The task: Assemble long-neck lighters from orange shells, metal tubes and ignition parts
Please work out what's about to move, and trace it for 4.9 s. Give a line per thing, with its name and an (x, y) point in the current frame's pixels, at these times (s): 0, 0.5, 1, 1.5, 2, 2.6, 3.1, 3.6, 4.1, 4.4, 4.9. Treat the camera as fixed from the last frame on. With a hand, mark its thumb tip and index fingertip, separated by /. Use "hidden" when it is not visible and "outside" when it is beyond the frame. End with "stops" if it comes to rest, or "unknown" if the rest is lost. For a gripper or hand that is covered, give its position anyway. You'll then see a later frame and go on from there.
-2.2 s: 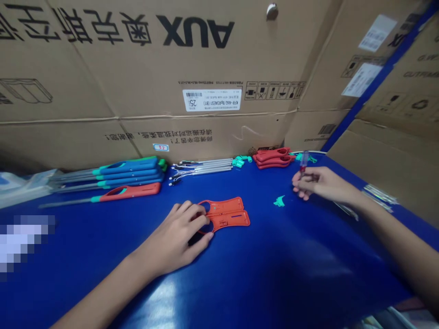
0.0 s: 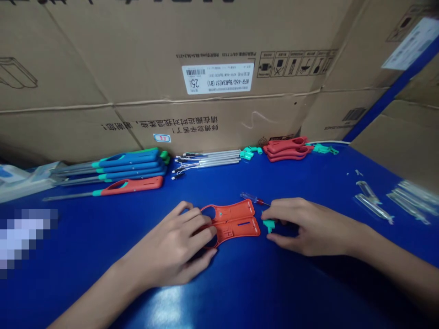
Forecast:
green plastic trigger: (269, 225) (266, 218) (266, 223) (261, 224) (261, 226) (262, 227) (263, 226) (259, 228) (231, 254) (221, 251) (225, 253)
orange lighter shell half with slot: (230, 231) (230, 231) (230, 231) (230, 231) (230, 231) (230, 231) (237, 240) (242, 246) (226, 258) (221, 261) (222, 255)
left hand: (213, 245)/(217, 240) (215, 249)/(219, 243) (215, 252)/(220, 246) (216, 252)/(219, 246) (216, 253)/(218, 248) (219, 255)/(223, 251) (216, 254)/(222, 251) (222, 269)/(228, 269) (224, 262)/(232, 254) (213, 257)/(219, 250) (211, 251)/(219, 252)
right hand: (273, 234)/(262, 227) (274, 226)/(258, 220) (272, 220)/(262, 223) (266, 223)/(259, 225) (268, 226)/(265, 230) (269, 226)/(274, 236) (276, 225)/(265, 230) (269, 227)/(262, 230) (241, 250)/(236, 252) (224, 250)/(227, 247) (235, 259)/(227, 259)

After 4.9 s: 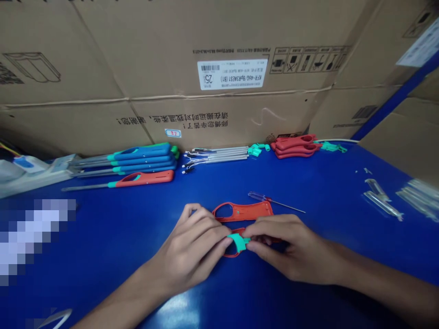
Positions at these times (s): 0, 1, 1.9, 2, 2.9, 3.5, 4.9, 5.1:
left hand: (225, 239)/(234, 240) (225, 246)/(232, 249) (227, 251)/(240, 254) (225, 249)/(237, 257) (225, 252)/(237, 261) (228, 252)/(235, 265) (216, 242)/(224, 241) (218, 240)/(224, 242)
right hand: (249, 246)/(241, 246) (249, 244)/(242, 248) (249, 255)/(238, 245) (250, 255)/(237, 252) (256, 258)/(237, 260) (254, 257)/(243, 266) (249, 244)/(246, 249) (248, 243)/(245, 248)

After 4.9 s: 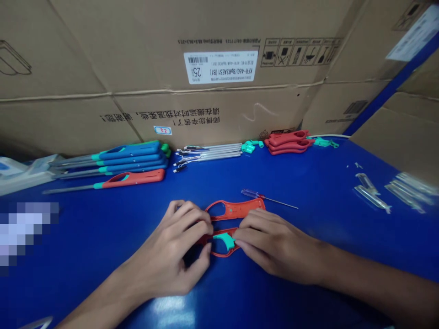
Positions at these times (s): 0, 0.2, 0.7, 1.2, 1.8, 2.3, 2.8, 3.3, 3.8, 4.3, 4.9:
orange lighter shell half with slot: (232, 239) (232, 239) (232, 239) (231, 239) (231, 240) (232, 240) (233, 240) (232, 241) (233, 240) (239, 239) (242, 240)
left hand: (207, 242)/(215, 242) (208, 241)/(215, 242) (211, 237)/(216, 242) (212, 237)/(218, 242) (210, 237)/(210, 251) (210, 238)/(224, 230) (220, 252)/(226, 244) (222, 252)/(224, 244) (220, 252)/(219, 245) (220, 260)/(214, 249) (220, 266)/(214, 251)
right hand: (241, 243)/(238, 248) (240, 243)/(237, 247) (241, 242)/(237, 247) (241, 243)/(236, 248) (241, 242)/(238, 249) (238, 252)/(234, 249) (237, 252)/(233, 247) (238, 252)/(235, 252) (238, 251)/(233, 250) (219, 170)/(218, 163) (215, 174)/(213, 164)

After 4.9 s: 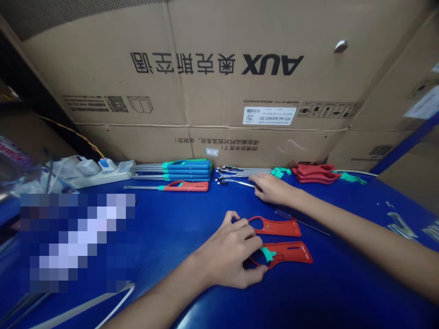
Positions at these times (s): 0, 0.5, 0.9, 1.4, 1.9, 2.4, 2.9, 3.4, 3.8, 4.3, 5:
metal tube with wired igniter: (247, 185) (266, 193) (266, 205) (249, 208) (250, 212) (252, 213) (250, 207) (246, 210) (244, 217) (249, 221) (252, 221)
left hand: (266, 268)/(258, 254) (263, 242)/(257, 237) (254, 224)/(260, 220) (235, 211)/(233, 213) (236, 218)/(233, 219) (239, 218)/(237, 218) (236, 213)/(234, 209) (231, 213)/(231, 211) (229, 221)/(229, 221) (229, 226)/(230, 229) (233, 225)/(231, 230)
right hand: (250, 191)/(248, 183) (279, 201)/(272, 199) (263, 218)/(259, 211) (293, 223)/(294, 208) (297, 227)/(299, 223) (301, 224)/(302, 219) (301, 221)/(299, 215) (298, 228)/(294, 227) (298, 238)/(292, 235) (304, 232)/(300, 229) (309, 229)/(307, 225)

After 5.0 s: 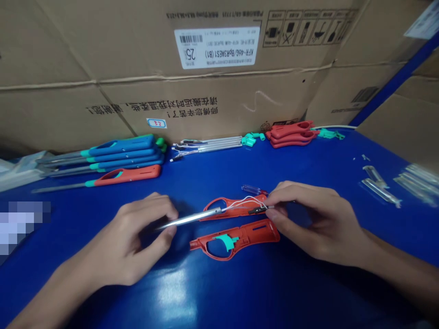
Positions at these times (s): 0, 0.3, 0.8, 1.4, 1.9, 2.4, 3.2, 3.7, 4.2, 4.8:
metal tube with wired igniter: (196, 217) (195, 215) (193, 215) (196, 220) (199, 232) (201, 232) (180, 240) (178, 239) (174, 247) (173, 246)
left hand: (173, 226)/(171, 232) (172, 224)/(171, 230) (170, 225)/(170, 229) (173, 229)/(175, 232) (179, 239)/(179, 243) (187, 238)/(189, 239) (158, 250)/(155, 254) (184, 241)/(185, 242) (176, 248)/(178, 257) (184, 243)/(186, 246)
right hand: (272, 213)/(268, 212) (276, 214)/(273, 212) (276, 213)/(270, 209) (275, 216)/(269, 213) (280, 232)/(274, 236) (274, 241)/(270, 245) (255, 244)/(251, 251) (255, 246)/(250, 257) (256, 250)/(249, 260) (253, 248)/(244, 254)

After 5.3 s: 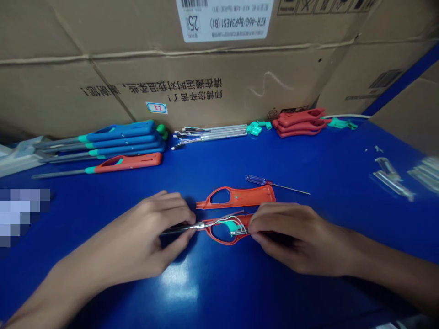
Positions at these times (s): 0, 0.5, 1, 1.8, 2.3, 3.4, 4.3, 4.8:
green plastic trigger: (232, 226) (232, 226) (232, 226) (228, 226) (230, 236) (232, 231) (236, 229) (236, 230)
metal tube with wired igniter: (178, 230) (178, 228) (172, 227) (169, 225) stops
left hand: (192, 228)/(197, 234) (191, 226)/(191, 235) (214, 230)/(217, 230) (226, 231)/(230, 239) (221, 238)/(225, 249) (224, 237)/(235, 229) (232, 236)/(239, 223) (234, 236)/(238, 222)
right hand: (259, 235)/(254, 246) (258, 235)/(251, 242) (258, 229)/(253, 238) (257, 229)/(249, 232) (259, 229)/(253, 236) (259, 230)/(247, 234) stops

